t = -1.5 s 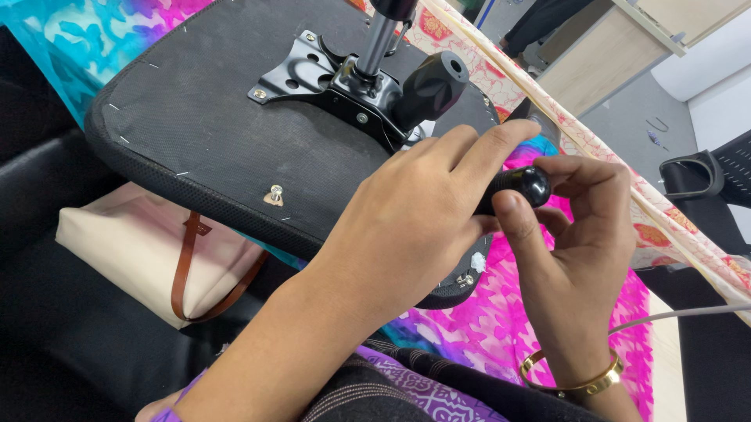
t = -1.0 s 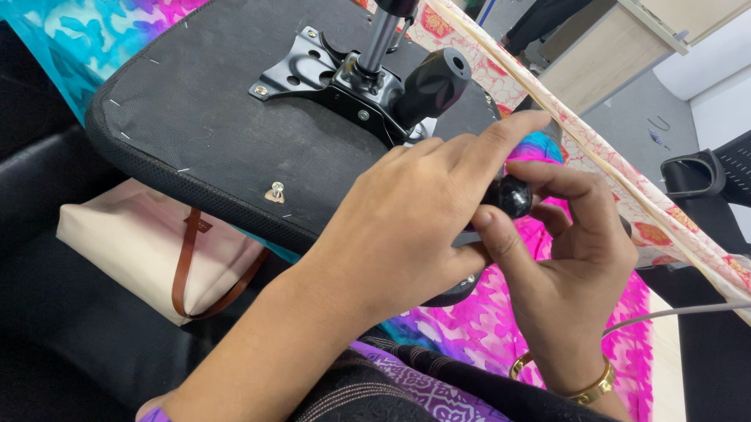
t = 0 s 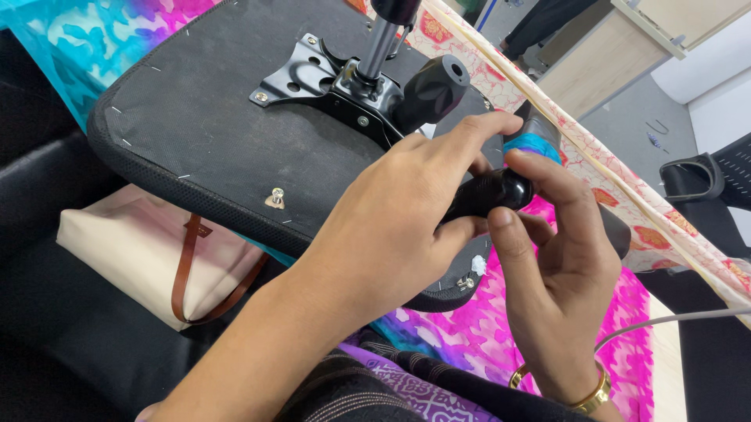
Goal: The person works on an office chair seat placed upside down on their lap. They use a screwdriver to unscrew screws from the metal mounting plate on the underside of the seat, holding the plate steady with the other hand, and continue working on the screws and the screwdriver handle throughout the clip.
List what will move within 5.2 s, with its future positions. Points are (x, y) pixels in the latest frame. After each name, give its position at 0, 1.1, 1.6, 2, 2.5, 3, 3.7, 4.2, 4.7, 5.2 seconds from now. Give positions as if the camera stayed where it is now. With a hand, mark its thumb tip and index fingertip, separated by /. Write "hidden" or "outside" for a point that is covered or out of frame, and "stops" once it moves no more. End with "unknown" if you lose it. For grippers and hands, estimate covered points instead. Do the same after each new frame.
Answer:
black-handled screwdriver: (483, 195) (493, 188) (495, 189) (497, 187) (499, 185) (497, 185) (498, 190) (496, 190) (490, 192) (498, 194)
left hand: (475, 228)/(510, 128) (490, 208)/(527, 106) (496, 214)/(522, 102) (494, 210)/(523, 105) (494, 210)/(526, 109) (494, 222)/(525, 116) (486, 227)/(520, 122) (493, 221)/(514, 120) (487, 226)/(507, 121) (490, 226)/(507, 128)
right hand: (498, 221)/(523, 169) (479, 195)/(527, 165) (490, 197)/(523, 161) (497, 196)/(530, 160) (482, 196)/(526, 163) (483, 205)/(511, 156) (484, 204)/(523, 164) (504, 205)/(519, 161) (500, 217)/(514, 166) (487, 199)/(521, 159)

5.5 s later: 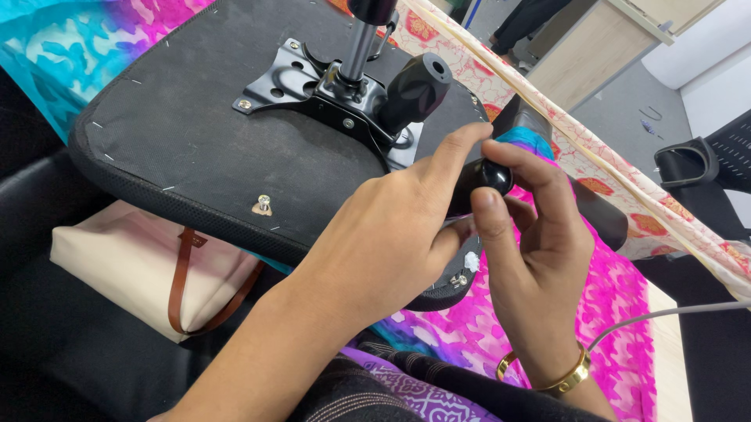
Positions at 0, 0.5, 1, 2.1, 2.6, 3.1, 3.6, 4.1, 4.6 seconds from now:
black-handled screwdriver: (473, 184) (471, 186) (468, 191) (468, 194) (463, 200) (461, 193) (459, 197) (457, 196) (462, 201)
left hand: (477, 222)/(486, 117) (466, 223)/(481, 122) (473, 225)/(479, 124) (464, 220)/(449, 183) (466, 225)/(447, 191) (459, 219)/(451, 172) (455, 227)/(447, 160) (450, 227)/(445, 188) (445, 233)/(435, 216)
right hand: (477, 191)/(497, 145) (471, 201)/(492, 154) (482, 211)/(493, 169) (489, 215)/(509, 161) (471, 220)/(483, 165) (490, 214)/(508, 157) (459, 208)/(505, 162) (461, 199)/(506, 154) (455, 202)/(500, 161)

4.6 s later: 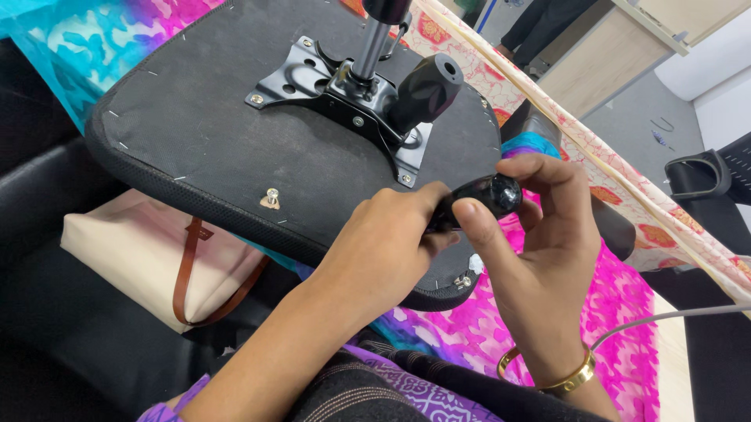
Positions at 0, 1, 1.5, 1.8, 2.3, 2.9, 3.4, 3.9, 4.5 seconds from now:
black-handled screwdriver: (469, 200) (464, 201) (473, 207) (460, 203) (464, 202) (454, 199) (458, 191) (477, 182) (470, 178)
left hand: (451, 232)/(443, 216) (453, 231)/(436, 221) (456, 235)/(438, 225) (454, 230)/(438, 217) (448, 229)/(442, 217) (442, 226)/(431, 213) (448, 224)/(431, 216) (489, 216)/(482, 203) (490, 212)/(475, 203)
right hand: (464, 201)/(509, 162) (462, 205)/(529, 168) (459, 201)/(505, 172) (490, 214)/(510, 170) (499, 224)/(515, 175) (478, 220)/(496, 170) (466, 197)/(509, 160) (457, 176)/(522, 166) (477, 169)/(511, 131)

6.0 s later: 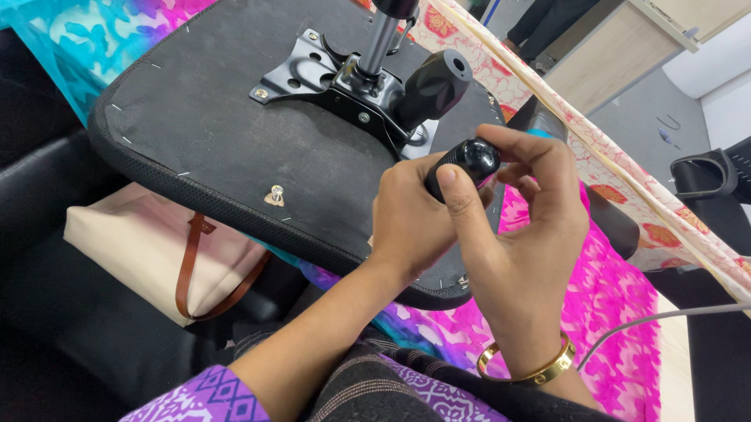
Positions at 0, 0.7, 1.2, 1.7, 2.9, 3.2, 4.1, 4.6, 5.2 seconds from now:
black-handled screwdriver: (458, 169) (468, 171) (470, 178) (482, 180) (468, 180) (465, 178) (482, 175) (460, 179) (463, 177)
left hand: (493, 186)/(483, 190) (497, 204)/(468, 213) (504, 195)/(485, 181) (503, 212)/(487, 199) (471, 202)/(445, 218) (467, 205)/(443, 219) (482, 214)/(459, 225) (466, 198)/(441, 218) (467, 215)/(440, 226)
right hand: (448, 169)/(485, 146) (480, 183)/(494, 139) (466, 180)/(505, 161) (473, 173)/(521, 167) (462, 163)/(489, 133) (457, 162)/(483, 140) (474, 154)/(505, 132) (450, 171)/(470, 136) (449, 163)/(475, 138)

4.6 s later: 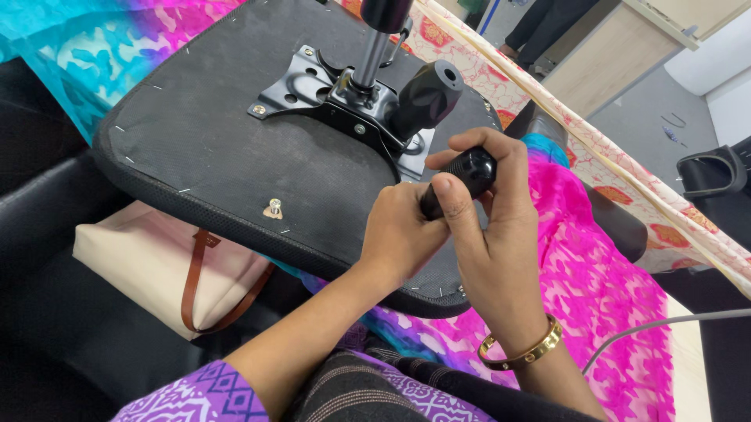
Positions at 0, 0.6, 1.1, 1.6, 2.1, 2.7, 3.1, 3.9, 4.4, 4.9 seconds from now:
black-handled screwdriver: (453, 185) (456, 183) (457, 182) (464, 183) (472, 196) (474, 191) (470, 193) (470, 177) (460, 169) (470, 178)
left hand: (460, 204)/(438, 223) (463, 220)/(437, 231) (456, 225)/(440, 232) (461, 223)/(447, 229) (477, 218)/(467, 214) (464, 223)/(490, 176) (464, 235)/(470, 229) (502, 198)/(490, 156) (489, 196)/(496, 174) (499, 194)/(472, 180)
right hand: (441, 179)/(459, 144) (439, 171)/(464, 146) (440, 168)/(471, 145) (440, 169)/(481, 144) (442, 181)/(496, 163) (443, 174)/(492, 158) (457, 196)/(495, 151) (443, 172)/(479, 135) (449, 164)/(468, 129) (448, 174)/(478, 140)

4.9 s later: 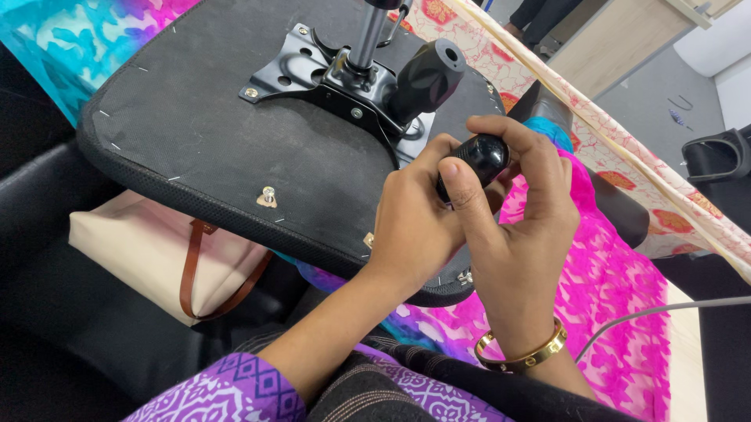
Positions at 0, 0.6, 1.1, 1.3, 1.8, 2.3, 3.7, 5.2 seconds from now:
black-handled screwdriver: (468, 168) (464, 170) (455, 161) (441, 159) (455, 157) (445, 160) (458, 180) (464, 177)
left hand: (500, 184)/(471, 169) (500, 194)/(473, 184) (485, 191)/(483, 171) (465, 181)/(466, 169) (479, 174)/(459, 168) (477, 182)/(458, 194) (465, 195)/(447, 197) (467, 218)/(438, 223)
right hand: (444, 163)/(477, 126) (439, 168)/(473, 142) (425, 160)/(460, 130) (410, 162)/(437, 127) (420, 146)/(455, 117) (410, 153)/(443, 134) (428, 169)/(468, 134) (494, 145)/(482, 130)

